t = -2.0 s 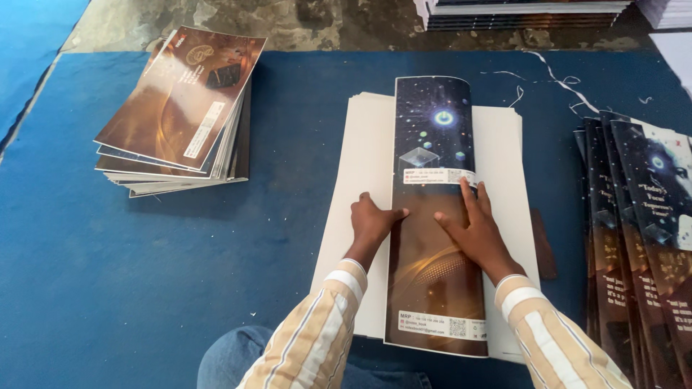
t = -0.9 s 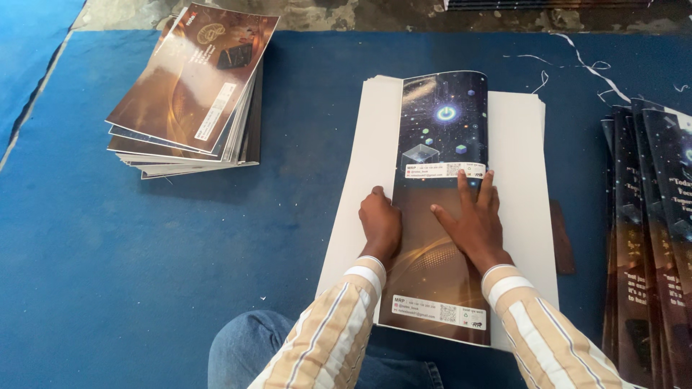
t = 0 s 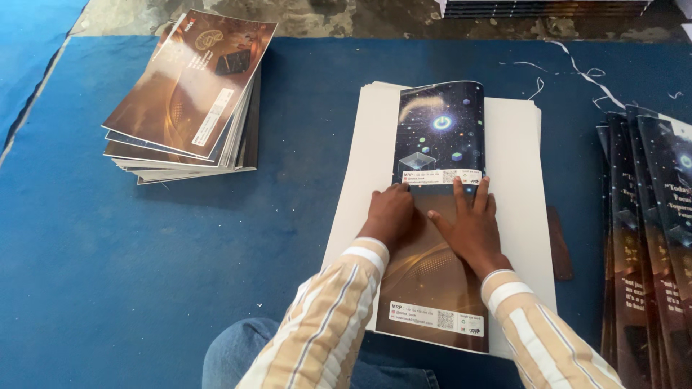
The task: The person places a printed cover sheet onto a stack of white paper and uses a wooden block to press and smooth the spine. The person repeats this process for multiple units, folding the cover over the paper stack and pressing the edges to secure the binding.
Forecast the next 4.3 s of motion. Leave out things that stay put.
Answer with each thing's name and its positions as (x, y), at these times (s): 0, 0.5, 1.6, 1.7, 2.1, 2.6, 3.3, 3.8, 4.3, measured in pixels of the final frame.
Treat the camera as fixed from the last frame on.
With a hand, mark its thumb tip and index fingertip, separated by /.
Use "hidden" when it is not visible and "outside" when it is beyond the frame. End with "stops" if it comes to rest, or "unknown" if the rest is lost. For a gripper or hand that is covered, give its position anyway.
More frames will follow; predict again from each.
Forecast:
dark wooden block: (558, 243) (555, 225) (461, 225) (451, 243) (463, 274) (470, 263) (480, 221) (481, 194) (480, 170)
left hand: (409, 211)/(407, 205) (418, 203)/(432, 180) (429, 204)/(435, 182) (427, 203)/(435, 180) (424, 206)/(437, 180) (420, 210)/(434, 178) (422, 215)/(434, 180) (422, 211)/(433, 179) (417, 221)/(433, 179)
right hand: (431, 216)/(457, 178) (553, 232)/(566, 219) (485, 246)/(470, 215) (467, 262)/(455, 234) (470, 287)/(466, 267) (476, 279)/(475, 258) (486, 237)/(485, 215) (488, 209)/(487, 187) (486, 184)/(484, 165)

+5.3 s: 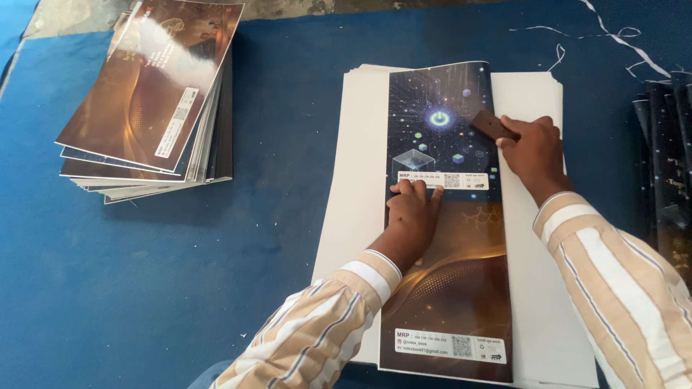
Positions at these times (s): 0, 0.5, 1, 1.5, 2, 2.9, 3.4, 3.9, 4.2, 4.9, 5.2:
dark wooden block: (495, 129) (490, 108) (489, 92) (488, 82) (487, 84) (483, 120) (484, 155) (486, 174) (486, 192) (484, 225) (485, 239)
left hand: (418, 235)/(438, 181) (414, 255)/(435, 184) (412, 254)/(435, 183) (412, 252)/(433, 183) (416, 240)/(434, 181) (412, 263)/(431, 186) (415, 264)/(428, 191) (414, 268)/(429, 197) (415, 266)/(429, 199) (407, 275)/(419, 201) (411, 273)/(411, 204)
right hand: (497, 141)/(503, 119) (492, 122)/(500, 101) (488, 106)/(499, 88) (485, 95)/(497, 81) (485, 98)/(497, 84) (489, 136)/(490, 115) (492, 166)/(488, 143) (493, 184)/(487, 161) (495, 202)/(486, 179) (496, 235)/(484, 214) (496, 248)/(483, 226)

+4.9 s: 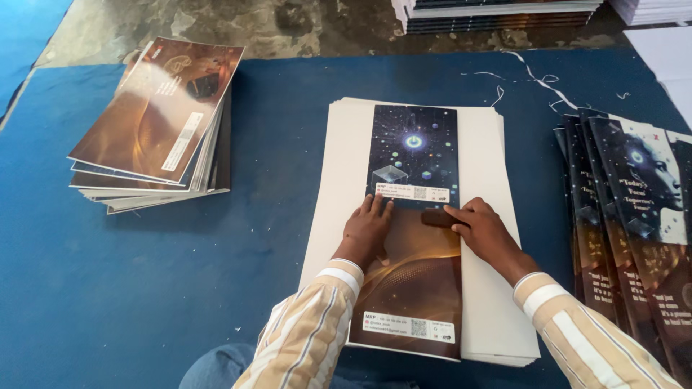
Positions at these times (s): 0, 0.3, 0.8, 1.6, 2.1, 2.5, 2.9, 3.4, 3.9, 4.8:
dark wooden block: (444, 219) (445, 230) (440, 261) (443, 308) (451, 331) (456, 347) (463, 353) (530, 259) (542, 246) (548, 263)
left hand: (381, 264)/(391, 200) (385, 262)/(384, 202) (383, 263)/(383, 203) (384, 265)/(382, 204) (385, 264)/(384, 204) (385, 264)/(384, 204) (384, 262)/(384, 203) (385, 264)/(385, 204) (392, 265)/(387, 204) (397, 264)/(384, 193)
right hand: (454, 227)/(445, 210) (454, 237)/(444, 219) (451, 268)/(437, 248) (459, 313)/(439, 292) (467, 332)/(440, 316) (473, 347)/(444, 334) (480, 351)/(452, 339) (533, 275)/(535, 254) (541, 258)/(544, 250) (459, 239)/(467, 234)

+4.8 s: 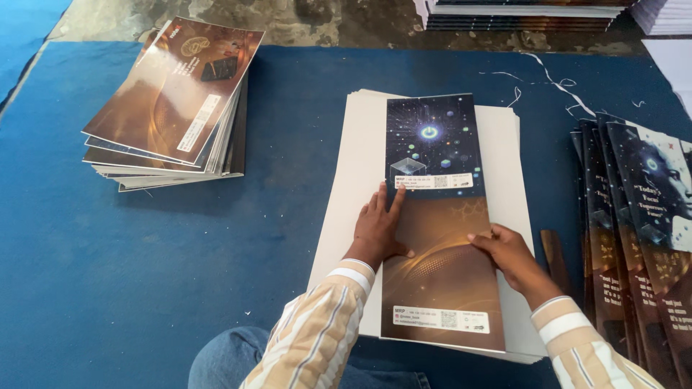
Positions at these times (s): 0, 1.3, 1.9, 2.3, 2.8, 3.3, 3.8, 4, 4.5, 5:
printed cover sheet: (438, 212) (658, 239) (673, 245) stops
printed cover sheet: hidden (435, 217) (444, 221) (453, 221) (467, 222) (485, 225) (469, 225) (450, 206) (448, 212) (432, 210)
left hand: (411, 257)/(400, 186) (424, 250)/(396, 193) (352, 254)/(333, 232) (350, 249)/(325, 234) (358, 252)/(353, 248) (372, 262)/(360, 236) (376, 259)/(363, 231) (377, 262)/(361, 231) (375, 264)/(370, 239) (401, 251)/(377, 237)
right hand: (473, 235)/(480, 231) (632, 266)/(650, 255) (523, 278)/(547, 270) (555, 261)/(554, 254) (563, 274)/(570, 258) (585, 258)/(594, 231) (453, 236)/(467, 210) (437, 235)/(456, 190) (418, 255)/(446, 193) (430, 211)/(436, 190)

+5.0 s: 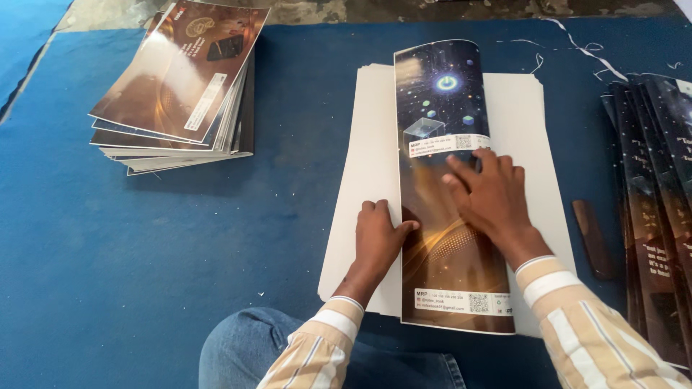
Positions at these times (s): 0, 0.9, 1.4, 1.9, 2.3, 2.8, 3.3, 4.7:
dark wooden block: (592, 239) (592, 239) (592, 239) (592, 239) (592, 239) (592, 239) hidden (465, 214)
left hand: (416, 224)/(390, 212) (397, 198)/(387, 195) (393, 199)/(384, 197) (387, 198)/(386, 196) (391, 201)/(396, 175) (410, 213)/(406, 195) (414, 214)/(426, 168) (425, 233)/(425, 172)
right hand: (446, 182)/(451, 160) (447, 179)/(474, 142) (442, 181)/(469, 143) (440, 183)/(467, 146) (439, 183)/(466, 148) (441, 184)/(467, 149) (551, 200)/(547, 180) (479, 223)/(456, 200)

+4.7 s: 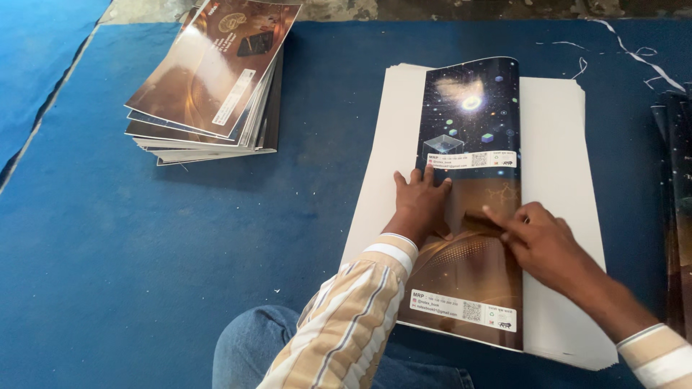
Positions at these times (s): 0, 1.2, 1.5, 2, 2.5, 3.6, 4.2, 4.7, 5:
printed cover sheet: (467, 198) (466, 188) (465, 187) (466, 188) (467, 186) (465, 181) stops
dark wooden block: (490, 227) (501, 205) (502, 188) (508, 153) (509, 138) (508, 84) (511, 75) (508, 75) (507, 87)
left hand: (445, 242)/(449, 178) (442, 251)/(447, 176) (442, 249)/(445, 175) (442, 247)/(447, 173) (443, 245)/(446, 173) (442, 241)/(444, 168) (440, 240)/(442, 168) (440, 238)/(442, 167) (443, 238)/(442, 161)
right hand: (504, 236)/(481, 210) (510, 218)/(500, 192) (511, 200)/(503, 175) (516, 166)/(509, 142) (514, 149)/(510, 127) (509, 95)/(513, 74) (508, 83)/(519, 68) (505, 85)/(515, 69) (508, 98)/(513, 78)

